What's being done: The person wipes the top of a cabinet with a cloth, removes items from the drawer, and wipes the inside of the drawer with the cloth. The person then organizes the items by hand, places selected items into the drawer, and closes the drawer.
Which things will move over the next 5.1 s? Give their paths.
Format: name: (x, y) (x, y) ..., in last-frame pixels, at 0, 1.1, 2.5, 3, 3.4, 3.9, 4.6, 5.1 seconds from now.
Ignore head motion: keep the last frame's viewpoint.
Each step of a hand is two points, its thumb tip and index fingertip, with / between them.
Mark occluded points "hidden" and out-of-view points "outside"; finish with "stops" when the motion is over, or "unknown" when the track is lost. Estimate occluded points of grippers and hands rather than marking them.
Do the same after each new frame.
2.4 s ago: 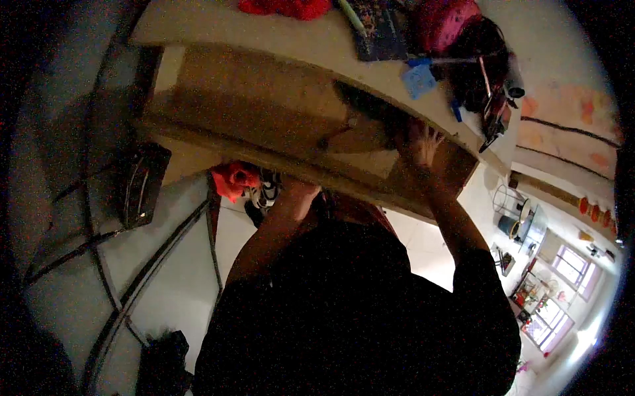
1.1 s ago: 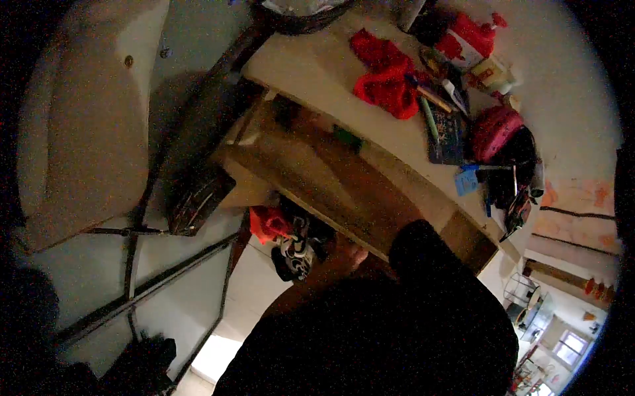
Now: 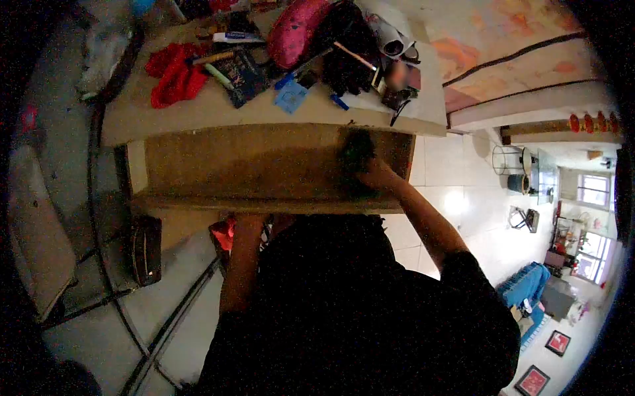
green cloth: (356, 158) (332, 156) (441, 18) (409, 22) (417, 33) stops
white spouted pouch: (389, 32) (389, 32) (389, 32) (389, 32) (381, 17) (325, 84) (201, 174) (178, 163)
right hand: (358, 173)/(363, 162) (338, 177)/(327, 166) (462, 8)/(462, 0) (409, 37)/(417, 16) (389, 42)/(391, 17) (369, 122)/(365, 102) (264, 187)/(261, 177) (295, 172)/(291, 167)

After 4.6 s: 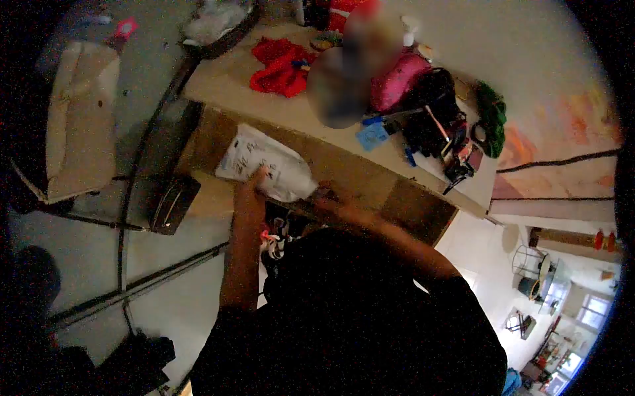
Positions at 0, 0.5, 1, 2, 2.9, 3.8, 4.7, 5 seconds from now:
white spouted pouch: (266, 164) (243, 144) (232, 145) stops
gold cosmetic tube: (321, 71) (321, 71) (321, 71) (321, 71) (352, 94) (347, 73) (353, 80) (355, 82)
clear tube with blue cap: hidden hidden hidden hidden hidden (287, 94) (305, 97) (321, 97)
white and blue ointment tube: (345, 63) (345, 63) (345, 63) (345, 63) (345, 63) (345, 63) (345, 36) (352, 57)
left hand: (262, 169)/(256, 153) (232, 138)/(221, 142) (260, 104)/(243, 83) (298, 71)/(309, 59) (336, 109)/(336, 89) (290, 95)/(297, 96) (310, 103)/(315, 110) (324, 104)/(332, 112)
right hand: (316, 202)/(315, 192) (345, 200)/(342, 195) (342, 203)/(338, 195) (344, 207)/(341, 199) (361, 93)/(355, 98) (355, 97)/(347, 83) (357, 47)/(359, 37) (398, 61)/(403, 54)

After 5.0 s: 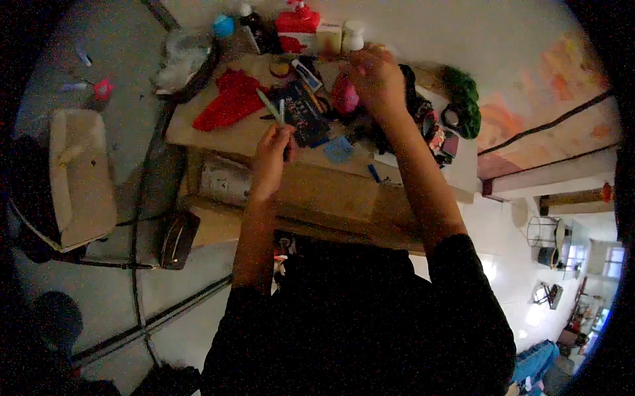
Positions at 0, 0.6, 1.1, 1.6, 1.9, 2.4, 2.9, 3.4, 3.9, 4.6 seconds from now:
clear tube with blue cap: (283, 121) (326, 160) (334, 173) (326, 155) (306, 179) (309, 181) (328, 123) (338, 144) (332, 147) (345, 153)
clear tube with blue cap: (373, 172) (370, 172) (368, 172) (335, 155) (314, 179) (317, 180) (339, 124) (347, 144) (339, 147) (352, 152)
blue pen: (337, 134) (337, 134) (337, 134) (337, 134) (337, 134) (333, 137) (360, 116) (359, 145) (353, 151) (360, 159)
rose-gold makeup brush: (400, 119) (400, 119) (400, 119) (400, 119) (400, 119) (400, 119) (400, 119) (400, 119) (405, 103) (417, 131)
left hand: (286, 127)/(296, 132) (328, 161)/(338, 163) (335, 169)/(349, 168) (328, 161)/(341, 151) (296, 159)/(307, 153) (294, 160)/(304, 154) (339, 129)/(338, 115) (342, 138)/(337, 125) (335, 146)/(335, 136) (348, 147)/(356, 145)
right hand: (345, 69)/(349, 61) (372, 161)/(378, 161) (359, 171)/(364, 161) (346, 171)/(346, 164) (343, 140)/(342, 136) (343, 134)/(339, 129) (354, 129)/(354, 123) (388, 139)/(389, 130) (412, 120)/(418, 117) (421, 155)/(418, 148)

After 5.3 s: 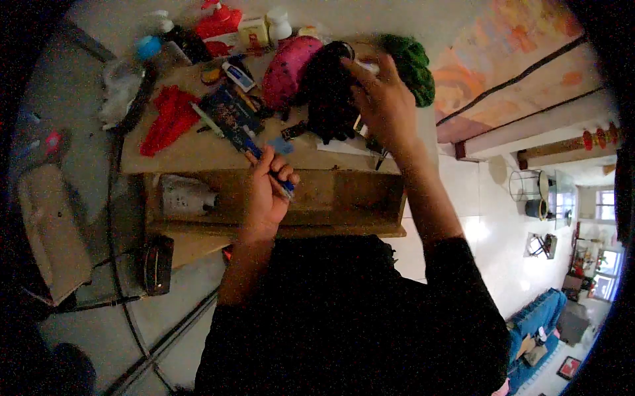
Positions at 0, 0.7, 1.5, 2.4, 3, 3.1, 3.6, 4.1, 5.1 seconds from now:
pink patterned case: (290, 71) (290, 71) (279, 80) (230, 158) (230, 195) (228, 197) (238, 211) (248, 208) (236, 207)
clear tube with blue cap: (268, 166) (230, 173) (222, 176) (207, 182) (186, 202) (183, 203) (199, 223) (208, 228) (226, 208)
blue pen: (270, 170) (227, 176) (214, 180) (200, 184) (175, 208) (173, 209) (190, 227) (199, 234) (211, 217)
rose-gold makeup brush: (268, 175) (236, 180) (228, 183) (212, 188) (189, 209) (185, 210) (197, 229) (203, 239) (210, 219)
thin black headband: (344, 49) outside (354, 44) stops
left hand: (263, 146)/(268, 155) (241, 152)/(247, 160) (243, 154)/(249, 166) (229, 159)/(231, 156) (236, 174)/(223, 169) (235, 178)/(219, 172) (227, 204)/(223, 204) (216, 206)/(227, 201) (251, 188)/(258, 191)
right hand: (358, 84)/(351, 69) outside (302, 78)/(276, 49) (278, 174)/(265, 139) (262, 201)/(263, 158) (263, 203)/(265, 161) (268, 227)/(264, 186) (278, 214)/(262, 192) (281, 210)/(282, 204)

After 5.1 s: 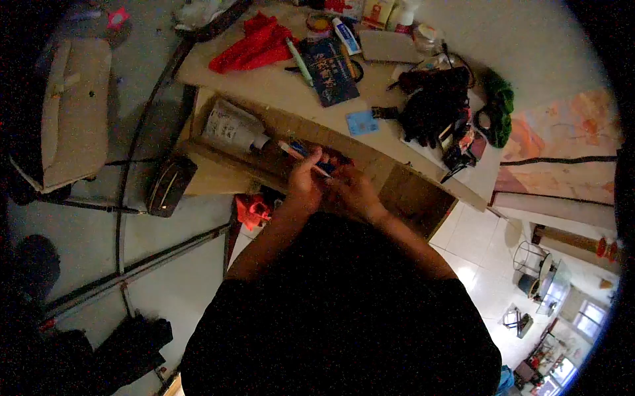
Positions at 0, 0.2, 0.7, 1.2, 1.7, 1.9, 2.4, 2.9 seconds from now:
wooden drawer: (319, 170) (319, 170) (319, 170) (319, 170) (319, 170) (319, 170) (321, 174) (322, 156)
clear tube with blue cap: (306, 156) (308, 153) (348, 159) (361, 173) (373, 188) stops
blue pen: (307, 158) (312, 157) (355, 160) (373, 191) stops
rose-gold makeup brush: (303, 160) (310, 161) (355, 163) (372, 193) stops
left hand: (316, 147)/(320, 154) (317, 148)/(324, 153) (354, 165)/(359, 170) (297, 157)/(296, 149) (245, 178)/(231, 169) (249, 175)/(250, 170) (267, 174)/(260, 171) (274, 152)/(261, 148)
right hand: (331, 182)/(333, 176) (338, 183)/(342, 171) (348, 191)/(353, 166) (380, 200)/(382, 185) (380, 212)/(381, 197) (391, 217)/(390, 205) (438, 227)/(431, 223) (454, 209)/(440, 214)

